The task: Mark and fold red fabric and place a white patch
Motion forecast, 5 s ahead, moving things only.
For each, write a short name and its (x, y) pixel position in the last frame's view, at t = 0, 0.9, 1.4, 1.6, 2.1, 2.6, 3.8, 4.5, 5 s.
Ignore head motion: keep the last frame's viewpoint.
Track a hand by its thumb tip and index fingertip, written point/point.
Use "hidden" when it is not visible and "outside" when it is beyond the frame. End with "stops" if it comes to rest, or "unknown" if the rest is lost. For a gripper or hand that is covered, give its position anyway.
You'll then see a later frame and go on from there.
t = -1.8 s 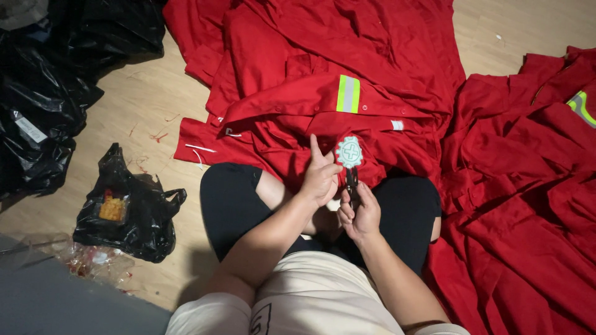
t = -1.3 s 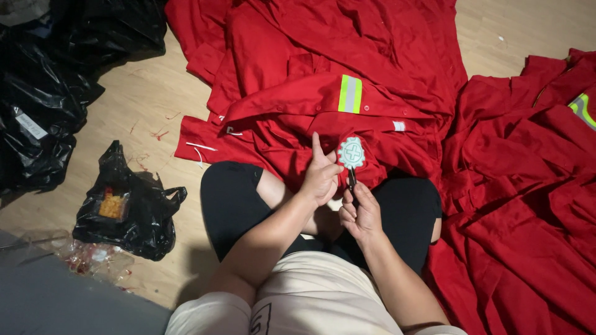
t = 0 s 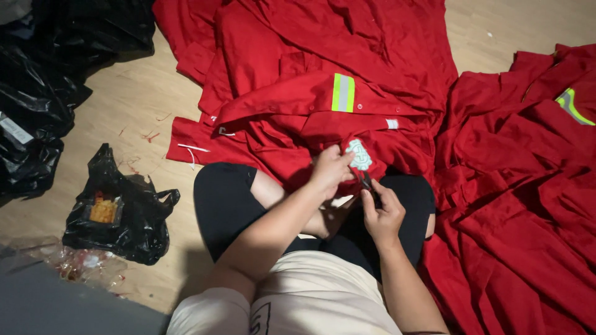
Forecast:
black thread snips: (367, 182) (379, 179) (372, 183) (365, 183) (361, 184) (370, 160) (449, 170) (438, 145) (404, 123)
left hand: (358, 150)/(355, 151) (363, 154)/(361, 151) (354, 152)/(354, 148) (357, 154)/(357, 151) (358, 156)/(357, 154) (357, 160)/(360, 158) (294, 150)/(290, 142) (246, 128)/(239, 102) (236, 127)/(236, 124)
right hand: (364, 190)/(371, 179) (377, 186)/(383, 179) (369, 191)/(377, 179) (364, 191)/(370, 179) (364, 191)/(366, 181) (353, 167)/(366, 156) (444, 152)/(446, 153) (433, 139)/(432, 129) (404, 128)/(409, 113)

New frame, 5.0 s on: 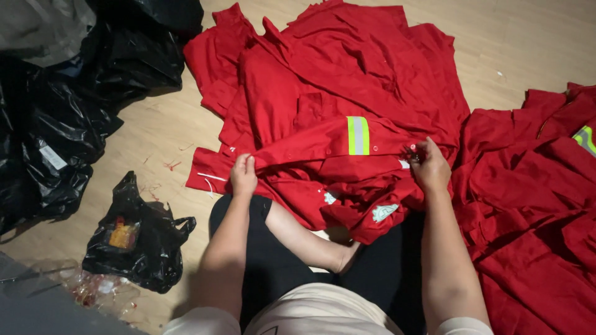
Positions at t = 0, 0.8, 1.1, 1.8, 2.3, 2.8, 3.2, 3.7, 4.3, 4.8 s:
black thread snips: (413, 156) (520, 202) (488, 184) (465, 190) (411, 214) (362, 243) (391, 173) (384, 178) stops
red coverall with reflective stripes and white patches: (352, 167) (363, 176) (360, 182) (358, 186) (354, 193) (369, 207) (360, 198) (355, 195) (349, 195) (351, 199)
left hand: (251, 156)/(251, 154) (265, 178)/(261, 167) (242, 165)/(244, 165) (247, 165)/(246, 164) (242, 162)/(231, 158) (335, 199)/(347, 195) (324, 205)/(336, 199) (319, 164)/(318, 149) (313, 143)/(306, 151) (291, 138)/(286, 133)
right hand: (413, 160)/(418, 147) (492, 201)/(493, 201) (479, 186)/(479, 191) (458, 186)/(462, 187) (406, 217)/(406, 217) (359, 247)/(360, 249) (381, 177)/(386, 167) (377, 181)/(378, 174) stops

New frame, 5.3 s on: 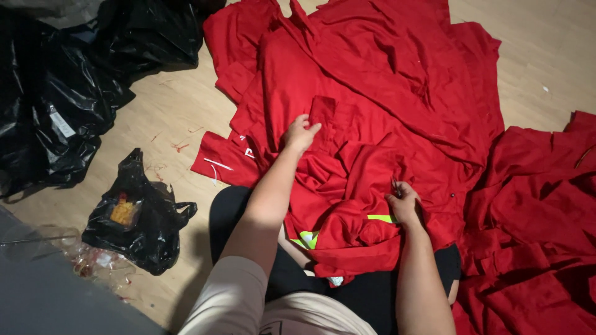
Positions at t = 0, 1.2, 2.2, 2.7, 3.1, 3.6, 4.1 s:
black thread snips: (396, 190) (376, 174) (399, 173) (393, 180) (425, 176) (464, 192) (447, 192)
red coverall with reflective stripes and white patches: (359, 203) (349, 200) (351, 196) (356, 195) (352, 192) (366, 191) (348, 176)
left hand: (320, 124)/(308, 116) (326, 188)/(330, 178) (351, 220)/(360, 213) (334, 203)/(341, 198) (262, 144)/(252, 135) (347, 216)/(356, 201) (268, 145)/(264, 143)
right hand: (383, 193)/(386, 185) (362, 177)/(365, 185) (380, 170)/(383, 170) (384, 181)/(374, 182) (408, 169)/(412, 167) (447, 181)/(452, 177) (433, 184)/(436, 182)

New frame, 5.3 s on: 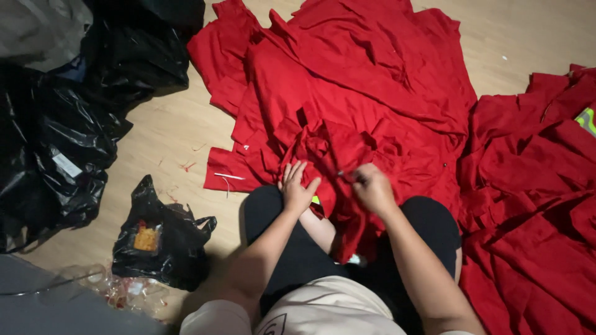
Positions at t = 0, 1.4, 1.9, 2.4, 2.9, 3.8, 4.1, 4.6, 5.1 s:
black thread snips: (352, 176) (322, 157) (294, 179) (314, 145) (307, 155) (291, 178) (284, 187) (320, 217) (361, 166)
red coverall with reflective stripes and white patches: (340, 167) (276, 172) (274, 163) (261, 173) (259, 176) (262, 175) (265, 171) (274, 181) (282, 181)
left hand: (319, 180)/(307, 163) (224, 171)/(223, 168) (264, 185)/(263, 180) (200, 165)/(200, 161) (200, 167)/(200, 167) (244, 183)/(218, 176) (244, 189)/(251, 181) (250, 219)/(257, 205) (253, 168)/(265, 151)
right hand: (354, 184)/(352, 177) (309, 165)/(311, 158) (283, 188)/(280, 176) (302, 151)/(302, 146) (294, 163)/(298, 152) (289, 171)/(301, 142) (262, 198)/(267, 159) (305, 233)/(316, 225) (301, 181)/(307, 135)

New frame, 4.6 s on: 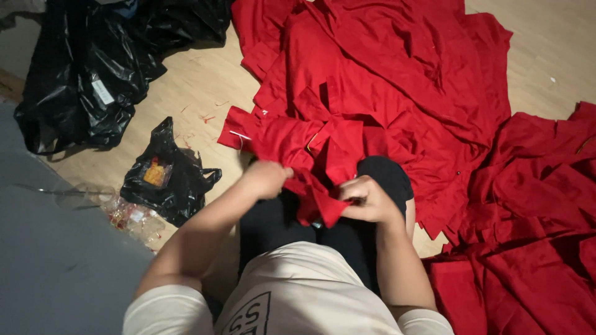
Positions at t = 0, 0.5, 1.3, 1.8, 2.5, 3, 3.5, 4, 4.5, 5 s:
black thread snips: (352, 199) (408, 158) (536, 64) (463, 111) (466, 187) (467, 213) (462, 218) hidden hidden hidden
red coverall with reflective stripes and white patches: (312, 158) (320, 159) (380, 61) (336, 102) (434, 107) (388, 123) (387, 122) (466, 170) hidden hidden
left hand: (278, 190)/(287, 179) (296, 141)/(312, 126) outside/(265, 18) (287, 137)/(286, 146) (337, 6)/(332, 6) (288, 120)/(282, 127) (332, 137)/(335, 148) (369, 129)/(355, 144) (366, 143)/(357, 138) (400, 135)/(403, 105)
right hand: (335, 211)/(346, 207) (338, 164)/(356, 120) (585, 35)/(588, 39) (443, 93)/(454, 84) (558, 194)/(577, 186) (478, 201)/(480, 204) (472, 206)/(472, 210) outside unknown

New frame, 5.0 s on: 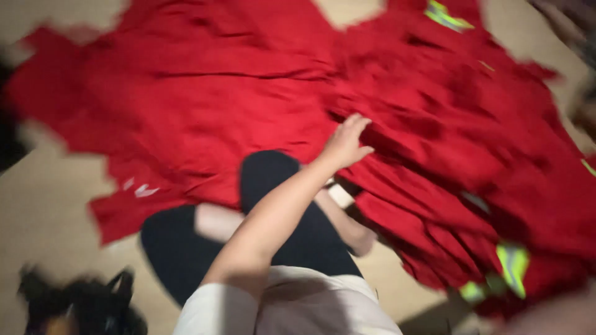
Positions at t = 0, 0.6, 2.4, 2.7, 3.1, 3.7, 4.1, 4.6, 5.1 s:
black thread snips: hidden (545, 156) hidden (426, 134) (416, 131) (442, 120) (415, 88) (288, 121) (307, 119)
red coverall with reflective stripes and white patches: hidden (413, 111) hidden (476, 193) stops
left hand: (368, 151)/(368, 121) (308, 148)/(309, 118) (262, 93)/(259, 86) (262, 130)/(257, 125) (302, 148)/(300, 141) (318, 146)/(318, 144) (314, 145)/(314, 142) (289, 140)/(286, 124) (259, 134)/(262, 129)

